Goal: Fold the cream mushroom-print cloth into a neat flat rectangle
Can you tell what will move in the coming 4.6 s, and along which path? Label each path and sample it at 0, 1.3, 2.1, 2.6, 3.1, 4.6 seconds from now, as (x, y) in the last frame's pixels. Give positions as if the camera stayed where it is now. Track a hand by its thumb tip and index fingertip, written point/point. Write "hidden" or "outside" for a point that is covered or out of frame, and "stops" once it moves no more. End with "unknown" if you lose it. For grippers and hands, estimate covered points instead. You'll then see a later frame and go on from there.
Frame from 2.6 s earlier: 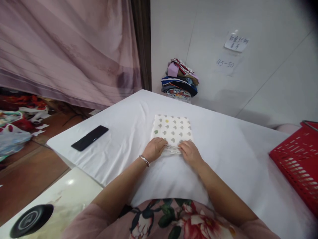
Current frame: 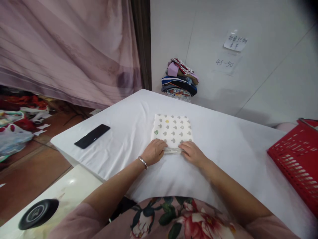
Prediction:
cream mushroom-print cloth: (172, 132) (171, 132) (171, 133) (172, 133) (165, 133) (165, 133)
left hand: (162, 150)/(168, 148) (166, 145)/(167, 146) (160, 131)/(157, 125) (159, 130)/(153, 124) (153, 126)/(148, 122) (139, 142)/(141, 139)
right hand: (182, 151)/(177, 148) (178, 143)/(173, 140) (173, 135)/(172, 131) (183, 131)/(184, 126) (178, 141)/(180, 132) (174, 154)/(170, 148)

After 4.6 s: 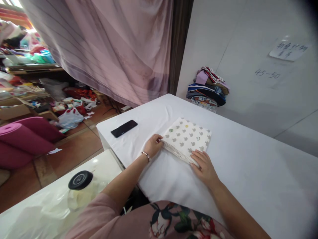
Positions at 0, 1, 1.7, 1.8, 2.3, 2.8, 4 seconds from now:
left hand: (161, 142)/(162, 139) (162, 143)/(167, 139) (195, 161)/(196, 159) (195, 160)/(196, 159) (196, 160)/(196, 160) (194, 162)/(197, 159) (189, 156)/(191, 156)
right hand: (193, 164)/(190, 156) (206, 160)/(204, 161) (204, 166)/(202, 166) (203, 166)/(201, 167) (203, 166)/(202, 168) (200, 165)/(199, 162) (199, 164)/(195, 161)

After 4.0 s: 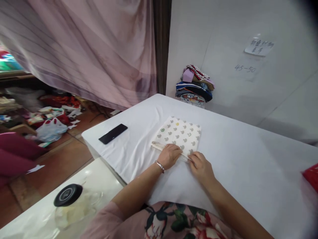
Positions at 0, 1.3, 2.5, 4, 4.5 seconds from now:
cream mushroom-print cloth: (178, 137) (178, 136) (178, 136) (183, 144) (184, 143)
left hand: (181, 153)/(183, 153) (151, 143)/(154, 141) unknown
right hand: (191, 160)/(187, 157) (190, 161)/(187, 158) (179, 138)/(184, 131) (186, 142)/(186, 135) (185, 142)/(186, 135)

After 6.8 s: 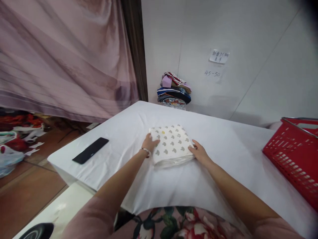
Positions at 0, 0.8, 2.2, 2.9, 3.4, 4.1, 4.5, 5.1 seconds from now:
right hand: (189, 147)/(191, 140) (181, 156)/(177, 154) (180, 156)/(177, 154) (178, 154)/(177, 154) (179, 156)/(177, 156) (182, 158)/(178, 155) (183, 156)/(178, 155) (178, 156)/(176, 154)

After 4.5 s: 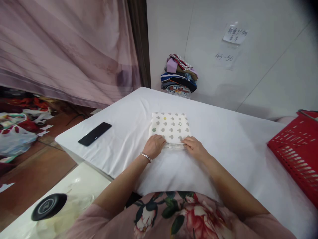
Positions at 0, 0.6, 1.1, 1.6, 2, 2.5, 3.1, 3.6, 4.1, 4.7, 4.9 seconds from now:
left hand: (165, 142)/(165, 144) (164, 140)/(164, 143) (167, 145)/(166, 143) (166, 143)/(165, 145) (166, 145)/(166, 144) (165, 145)/(167, 145) (164, 145)/(167, 144) (165, 146)/(167, 146) (166, 150)/(168, 146) (170, 150)/(173, 148) (170, 151)/(172, 149)
right hand: (185, 144)/(179, 143) (179, 144)/(178, 142) (182, 142)/(179, 141) (182, 145)/(179, 144) (182, 147)/(179, 143) (184, 146)/(178, 143) (186, 144)/(179, 142) (187, 147)/(180, 143) (185, 151)/(179, 145) (192, 147)/(184, 143) (186, 145)/(180, 139)

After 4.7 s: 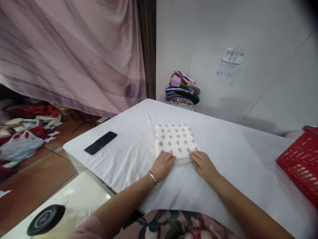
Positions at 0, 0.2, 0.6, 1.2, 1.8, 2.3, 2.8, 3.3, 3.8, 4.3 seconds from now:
cream mushroom-print cloth: (175, 142) (176, 142) (177, 143) (176, 144) (176, 142) (175, 143) (175, 144) (175, 145) (175, 144) (168, 146)
left hand: (174, 163)/(177, 161) (174, 163)/(176, 161) (164, 148)/(166, 147) (158, 131)/(158, 131) (174, 153)/(174, 144) (175, 153)/(174, 144) (169, 134)/(164, 128) (169, 134)/(164, 128) (162, 138)/(155, 136) (159, 136)/(156, 133)
right hand: (197, 160)/(189, 156) (190, 157)/(184, 151) (177, 168)/(173, 156) (177, 168)/(172, 156) (178, 167)/(173, 153) (182, 141)/(183, 133) (181, 139)/(182, 133) (177, 132)/(179, 127) (188, 144)/(188, 136) (187, 166)/(187, 149)

